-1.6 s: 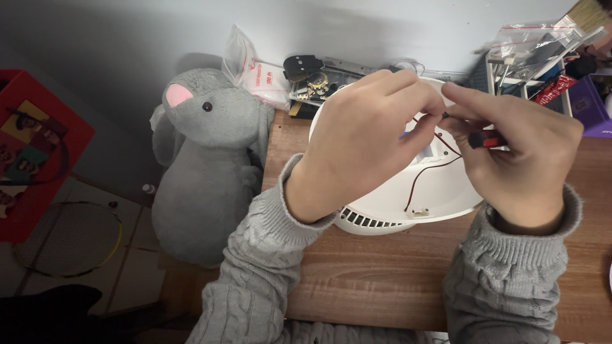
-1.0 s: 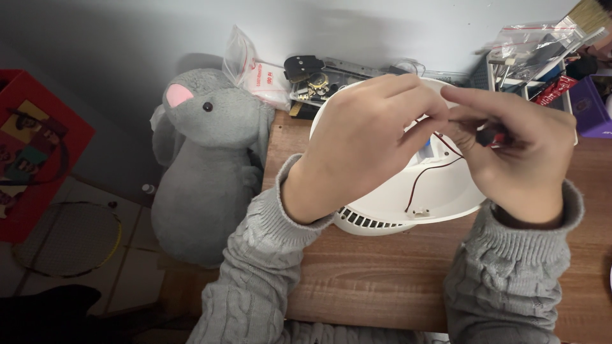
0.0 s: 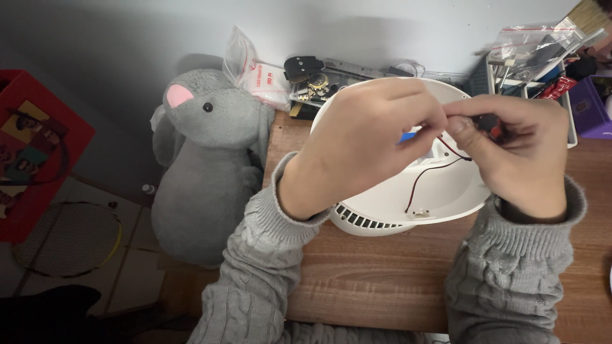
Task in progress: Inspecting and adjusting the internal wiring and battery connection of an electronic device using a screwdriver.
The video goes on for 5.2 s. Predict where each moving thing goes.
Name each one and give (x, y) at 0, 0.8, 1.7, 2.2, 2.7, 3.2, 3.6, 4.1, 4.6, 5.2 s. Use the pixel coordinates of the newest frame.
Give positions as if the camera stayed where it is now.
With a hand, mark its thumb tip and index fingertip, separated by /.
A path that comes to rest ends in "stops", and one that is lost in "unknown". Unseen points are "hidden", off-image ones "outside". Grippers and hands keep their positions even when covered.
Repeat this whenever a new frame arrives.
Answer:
red and black screwdriver: (491, 126) (515, 126) (494, 137) (496, 143) (496, 140) (493, 133) (499, 140) (491, 147) (488, 145) (502, 144)
left hand: (439, 125)/(432, 130) (440, 122)/(432, 132) (444, 112)/(447, 118) (439, 111)/(454, 115) (427, 107)/(439, 112) (430, 115)/(437, 123) (438, 114)/(443, 120) (432, 116)/(445, 120) (429, 110)/(438, 114) (428, 106)/(443, 116)
right hand: (444, 117)/(442, 110) (485, 114)/(473, 121) (459, 111)/(462, 115) (453, 109)/(469, 121) (435, 115)/(454, 121) (442, 107)/(459, 117) (467, 102)/(477, 103) (458, 110)/(462, 108) (442, 109)/(466, 112) (451, 102)/(476, 111)

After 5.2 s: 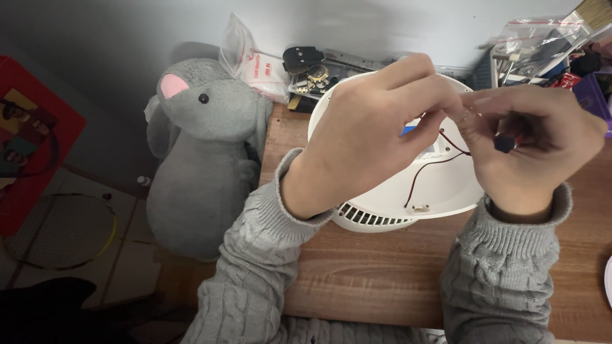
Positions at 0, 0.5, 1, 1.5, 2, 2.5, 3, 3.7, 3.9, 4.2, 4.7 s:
red and black screwdriver: (508, 141) (499, 139) (497, 131) (493, 131) (490, 129) (497, 127) stops
left hand: (435, 101)/(451, 112) (437, 106)/(455, 119) (430, 111)/(454, 120) (414, 111)/(450, 120) (411, 111)/(452, 124) (415, 116)/(459, 120) (414, 117)/(453, 123) (414, 123)/(445, 128) (419, 123)/(445, 128) (414, 117)/(448, 117) (415, 118)/(458, 108)
right hand: (457, 98)/(482, 107) (459, 104)/(475, 109) (448, 95)/(453, 107) (454, 101)/(454, 115) (448, 101)/(454, 114) (442, 96)/(458, 110) (434, 102)/(454, 114) (433, 109)/(457, 116) (435, 106)/(456, 114) (437, 101)/(458, 111) (430, 114)/(461, 109)

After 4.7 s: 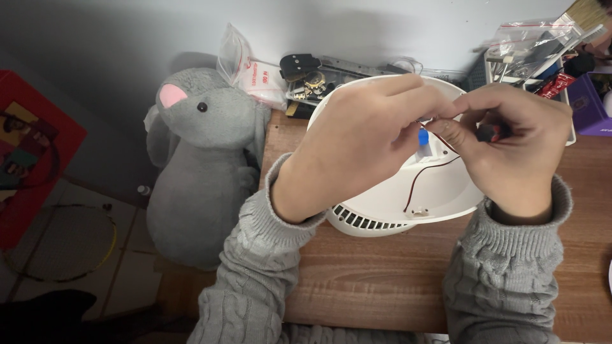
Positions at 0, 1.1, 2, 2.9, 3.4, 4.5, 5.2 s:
white desk fan with open base: (404, 172) (404, 172) (404, 172) (404, 172) (404, 172) (404, 172) (396, 156)
red and black screwdriver: (490, 133) (486, 136) (506, 131) (517, 138) (516, 137) (537, 133) (508, 100)
small metal electronic part: hidden hidden (453, 116) (458, 113) (459, 113) (477, 108) hidden
left hand: (408, 123)/(449, 112) (411, 132)/(439, 132) (431, 126)/(460, 113) (438, 116)/(448, 105) (445, 117)/(444, 110) (438, 124)/(449, 104) (366, 153)/(346, 144)
right hand: (424, 118)/(454, 112) (424, 125)/(448, 126) (441, 109)/(462, 108) (456, 110)/(470, 104) (456, 107)/(474, 103) (478, 106)/(493, 100) (492, 105)/(489, 95)

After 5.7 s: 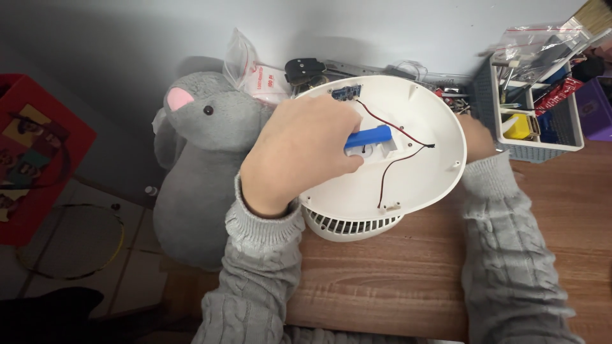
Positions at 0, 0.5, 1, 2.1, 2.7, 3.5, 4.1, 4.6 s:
white desk fan with open base: (375, 157) (375, 156) (376, 157) (379, 158) (382, 160) (382, 160) (383, 161) (399, 172)
red and black screwdriver: hidden hidden hidden hidden (470, 120) hidden hidden (522, 125)
left hand: (346, 153)/(324, 147) (348, 153)/(327, 147) (350, 153)/(328, 148) (360, 158)/(330, 149) (362, 161)/(336, 154) (358, 157)/(331, 150) (360, 159)/(333, 153) (388, 179)/(364, 168)
right hand: (443, 134)/(448, 142) (445, 139)/(450, 146) (447, 138)/(452, 142) (448, 146)/(452, 145) (456, 133)/(447, 118) (451, 137)/(450, 142) (454, 134)/(453, 138) (475, 107)/(473, 100)

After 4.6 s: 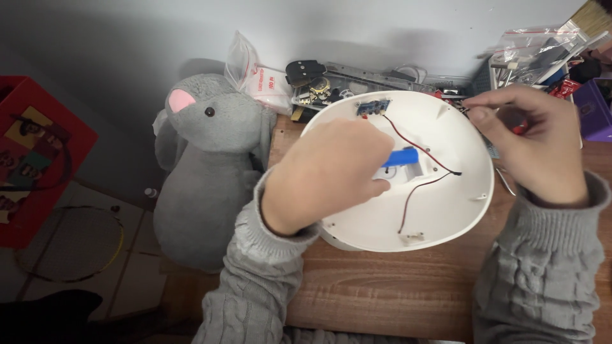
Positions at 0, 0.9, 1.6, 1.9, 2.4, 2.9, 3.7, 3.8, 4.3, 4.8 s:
white desk fan with open base: (398, 174) (406, 186) (409, 195) (422, 209) (429, 214) (429, 220) (418, 225) (419, 226) (415, 225) (413, 224)
red and black screwdriver: (518, 127) (487, 155) (493, 157) (491, 167) (465, 169) (409, 168) (418, 172) (419, 172) (421, 196) (417, 196)
left hand: (387, 181)/(363, 170) (370, 111)/(343, 130) (351, 125)/(341, 132) (369, 136)/(372, 138) (368, 144)/(382, 145) (371, 150)/(358, 156) (388, 151)/(381, 148) (390, 151)/(384, 146) (387, 148)/(375, 152) (382, 148)/(373, 150)
right hand: (472, 110)/(470, 102) (452, 168)/(445, 144) (459, 159)/(449, 142) (455, 169)/(444, 152) (448, 170)/(426, 153) (397, 168)/(416, 170) (399, 181)/(405, 171) (392, 185)/(401, 169) (401, 198)/(409, 195) (412, 201)/(406, 204)

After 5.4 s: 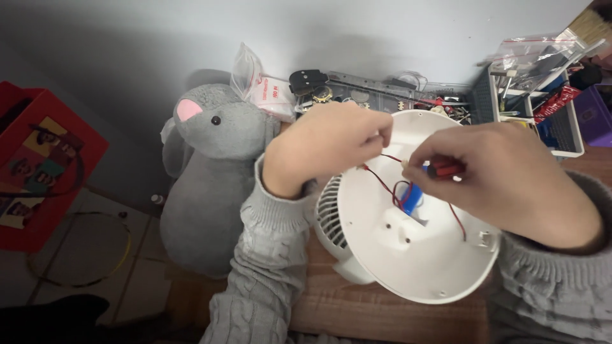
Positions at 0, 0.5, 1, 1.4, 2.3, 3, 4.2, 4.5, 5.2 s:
white desk fan with open base: (413, 210) (399, 197) (389, 187) stops
red and black screwdriver: (444, 169) (456, 182) (431, 155) (427, 156) stops
left hand: (373, 138)/(374, 147) (366, 125)/(410, 110) (367, 116)/(385, 96) (397, 145)/(373, 152) (394, 141)/(361, 145) (396, 144)/(365, 143) (395, 144)/(377, 144) (399, 139)/(383, 141) (392, 143)/(373, 145)
right hand: (414, 174)/(414, 177) (415, 181)/(409, 177) (404, 155)/(400, 150) (404, 151)/(404, 147) (406, 154)/(405, 158) (410, 153)/(407, 161) stops

